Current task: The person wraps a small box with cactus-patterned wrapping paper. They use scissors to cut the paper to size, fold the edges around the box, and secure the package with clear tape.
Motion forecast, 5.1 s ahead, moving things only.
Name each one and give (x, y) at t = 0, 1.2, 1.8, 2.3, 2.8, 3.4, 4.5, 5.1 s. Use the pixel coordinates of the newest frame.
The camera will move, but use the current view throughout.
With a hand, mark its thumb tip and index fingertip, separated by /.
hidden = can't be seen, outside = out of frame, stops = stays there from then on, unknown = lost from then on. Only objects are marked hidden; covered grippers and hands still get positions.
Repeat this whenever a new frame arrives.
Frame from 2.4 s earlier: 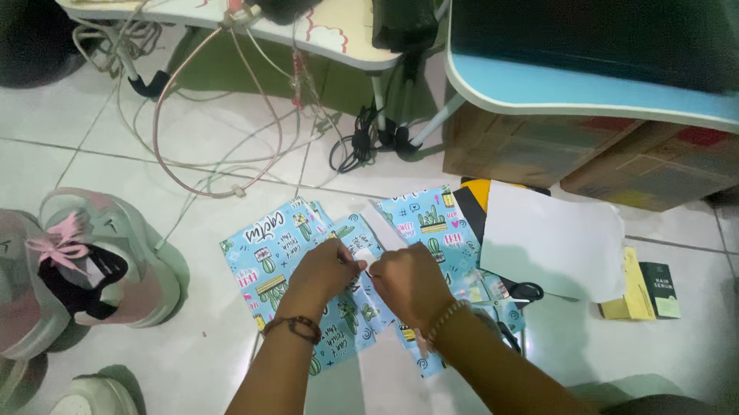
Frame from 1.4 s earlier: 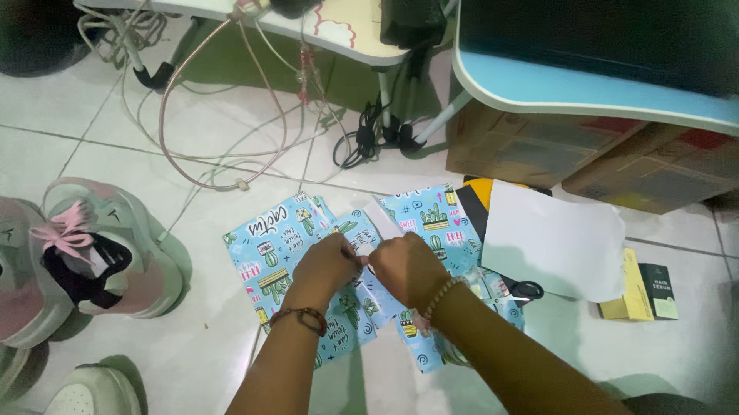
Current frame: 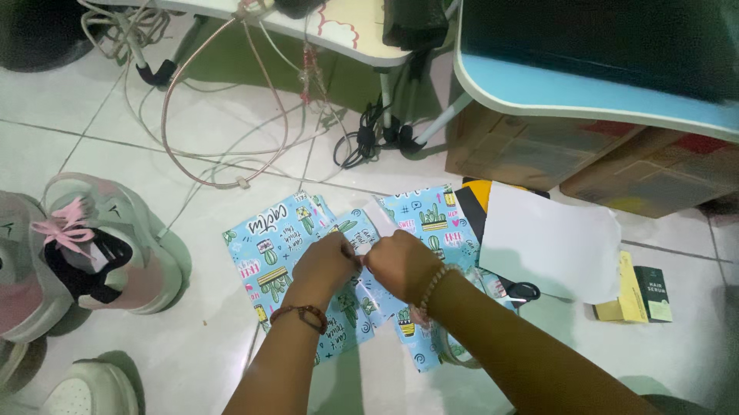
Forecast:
small box wrapped in cactus paper: (367, 271) (366, 273) (367, 270) (370, 267) (373, 268) (371, 264) (367, 256) (368, 259)
left hand: (362, 263)/(347, 258) (362, 263)/(348, 259) (366, 262)/(348, 260) (362, 266)/(346, 260) (364, 268)/(346, 260) (365, 266)/(348, 257) (370, 241)/(344, 256) (360, 243)/(346, 257)
right hand: (377, 265)/(374, 267) (376, 272)/(374, 269) (376, 268)/(377, 268) (415, 234)/(419, 231) (412, 254)/(412, 258) (385, 273)/(383, 262) (368, 307)/(375, 265) (358, 315)/(374, 263)

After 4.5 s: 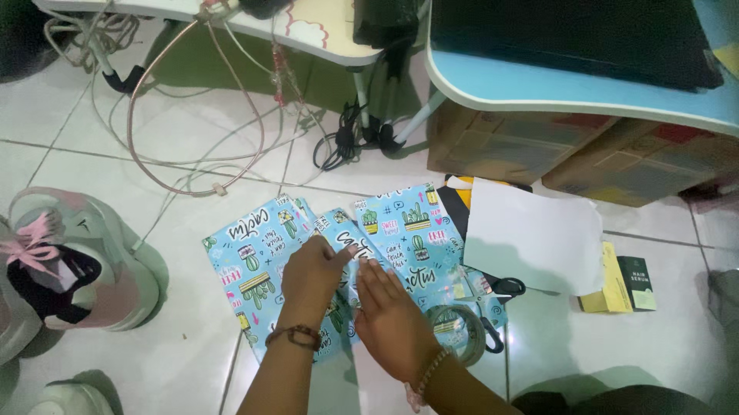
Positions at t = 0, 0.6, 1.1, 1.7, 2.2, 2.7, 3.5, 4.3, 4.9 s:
small box wrapped in cactus paper: (353, 263) (355, 266) (351, 267) (380, 280) (422, 306) (477, 325) (476, 332) (446, 270) (437, 236)
left hand: (357, 248)/(331, 263) (346, 251)/(333, 264) (366, 289)/(356, 260) (380, 288)/(365, 260) (434, 303)/(417, 259) (490, 300)/(477, 259) (479, 297)/(468, 268) (438, 251)/(435, 249) (433, 226)/(430, 216)
right hand: (356, 315)/(362, 272) (346, 323)/(361, 270) (390, 293)/(398, 266) (389, 318)/(389, 275) (439, 331)/(442, 252) (526, 297)/(505, 251) (507, 294)/(493, 276) (449, 259)/(446, 251) (442, 233)/(442, 218)

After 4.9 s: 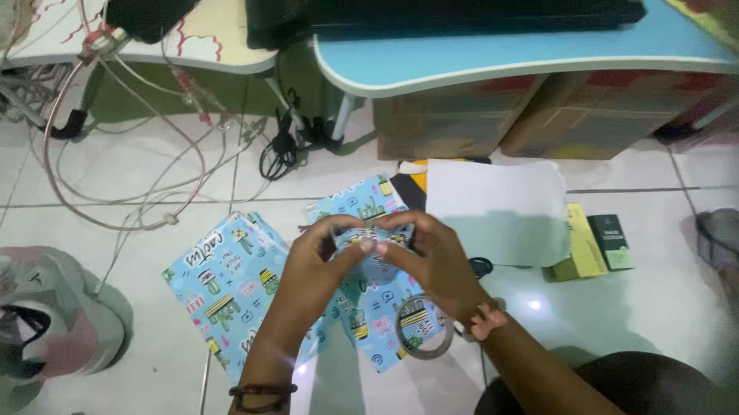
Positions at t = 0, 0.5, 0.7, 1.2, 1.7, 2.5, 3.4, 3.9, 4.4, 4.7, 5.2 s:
small box wrapped in cactus paper: (375, 251) (369, 258) (367, 258) (359, 271) (360, 264) (362, 268) (364, 259) stops
left hand: (367, 242)/(366, 230) (365, 246)/(362, 241) (360, 248)/(358, 246) (355, 262)/(352, 258) (359, 253)/(358, 252) (360, 253)/(356, 245) (367, 267)/(356, 222) (377, 267)/(367, 249) (376, 271)/(368, 263) (367, 272)/(361, 265) (367, 277)/(363, 272)
right hand: (379, 248)/(380, 230) (377, 250)/(381, 243) (373, 252)/(376, 247) (367, 269)/(367, 260) (367, 257)/(366, 244) (374, 255)/(374, 245) (394, 267)/(397, 240) (392, 264)/(402, 240) (390, 272)/(392, 261) stops

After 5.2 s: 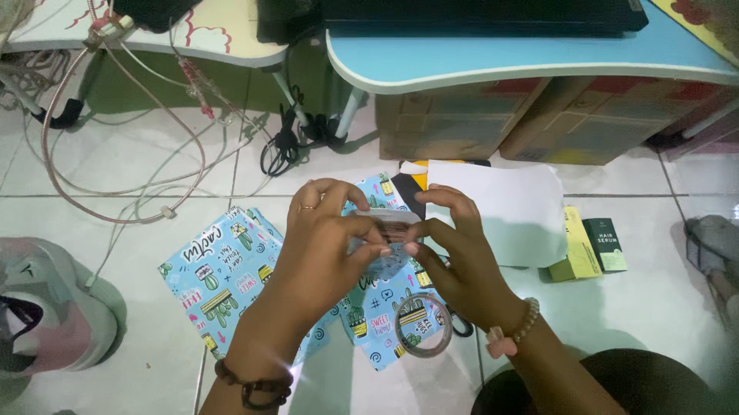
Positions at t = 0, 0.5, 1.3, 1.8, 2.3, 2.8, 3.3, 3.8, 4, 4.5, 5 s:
roll of tape: (423, 325) (421, 326) (419, 311) (394, 287) (395, 286) (392, 291) (389, 296) (405, 289) (429, 269) (393, 158) (374, 185)
left hand: (384, 256)/(380, 251) (384, 253)/(381, 245) (377, 255)/(381, 245) (377, 248)/(382, 239) (372, 250)/(385, 239) (375, 250)/(380, 240) (375, 252)/(377, 247) (378, 256)/(380, 248) (378, 255)/(377, 247) (384, 254)/(373, 228) (380, 247)/(377, 233)
right hand: (407, 252)/(414, 243) (439, 294)/(439, 283) (427, 300)/(430, 271) (394, 271)/(407, 244) (400, 254)/(418, 243) (396, 262)/(423, 253) (392, 267)/(417, 260) (401, 271)/(413, 254) (434, 268)/(433, 241) (429, 219)/(381, 209) (400, 231)/(384, 231)

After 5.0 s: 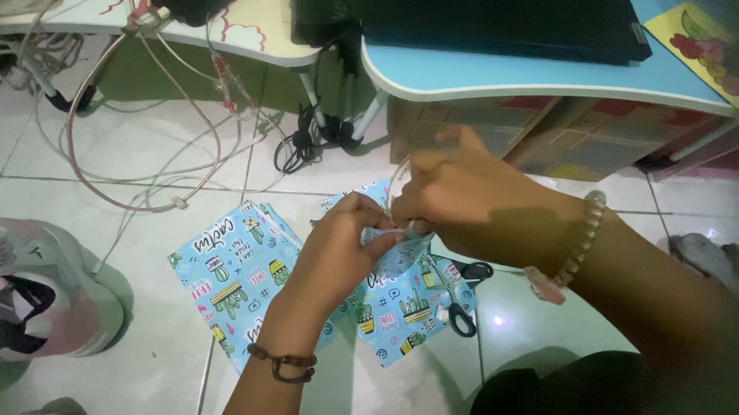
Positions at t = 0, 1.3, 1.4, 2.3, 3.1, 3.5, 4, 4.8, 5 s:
small box wrapped in cactus paper: (397, 248) (393, 251) (392, 252) (406, 219) (440, 284) stops
roll of tape: (411, 184) (409, 182) (410, 183) (474, 229) (424, 236) (422, 246) (404, 245) (386, 247) (392, 248)
black-handled scissors: (455, 308) (455, 308) (455, 308) (455, 308) (455, 308) (455, 308) (457, 296) (461, 294) (438, 301)
left hand: (395, 244)/(392, 231) (393, 234)/(389, 227) (393, 233)/(389, 226) (404, 247)/(370, 175) (431, 260)/(431, 258) (441, 268)/(436, 259) (415, 245)/(417, 228) (392, 242)/(390, 228) (402, 246)/(399, 232)
right hand: (418, 229)/(403, 229) (436, 216)/(419, 226) (437, 218)/(420, 226) (507, 241)/(490, 217) (433, 259)/(423, 251) (444, 269)/(447, 253) (462, 294)/(458, 270) (463, 317)/(461, 288) (449, 319)/(435, 279)

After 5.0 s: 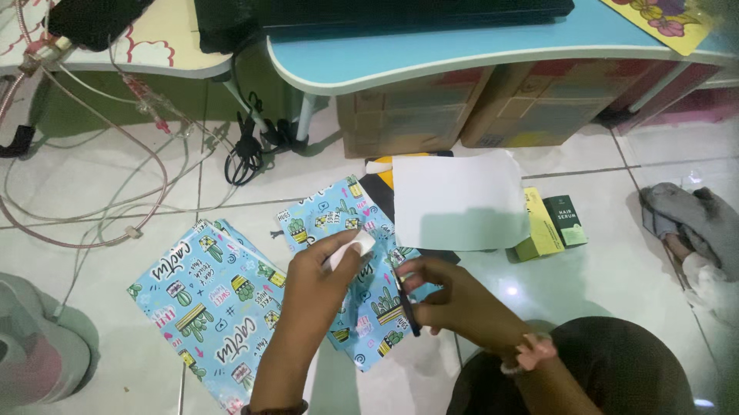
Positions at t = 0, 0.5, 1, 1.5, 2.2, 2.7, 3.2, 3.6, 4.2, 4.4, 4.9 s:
small box wrapped in cactus paper: (350, 294) (350, 294) (350, 294) (350, 294) (350, 294) (350, 294) (350, 294) (350, 294) (335, 269) (344, 296) (351, 293)
roll of tape: (349, 252) (348, 259) (346, 260) (347, 261) (340, 274) (337, 288) (375, 301) (394, 282) (408, 297) stops
black-handled scissors: (405, 300) (398, 292) (397, 292) (396, 295) (402, 288) (425, 290) stops
small cut piece of tape: hidden hidden hidden hidden (363, 260) (387, 285) (415, 255) (439, 230) (399, 247) (400, 246) (380, 259)
left hand: (357, 250)/(357, 234) (361, 255)/(359, 239) (359, 259)/(358, 236) (359, 261)/(353, 240) (353, 277)/(354, 255) (347, 292)/(353, 279) (378, 312)/(387, 286) (403, 301)/(395, 251) (351, 273)/(333, 240) (367, 288)/(350, 269) (362, 295)/(366, 288)
right hand: (415, 317)/(402, 277) (409, 311)/(394, 278) (409, 309)/(392, 280) (408, 306)/(391, 282) (415, 306)/(405, 278) (440, 295)/(427, 277) (398, 289)/(393, 282) (436, 242)/(439, 241) (402, 253)/(406, 256) (402, 254)/(406, 256) (385, 265)/(387, 267)

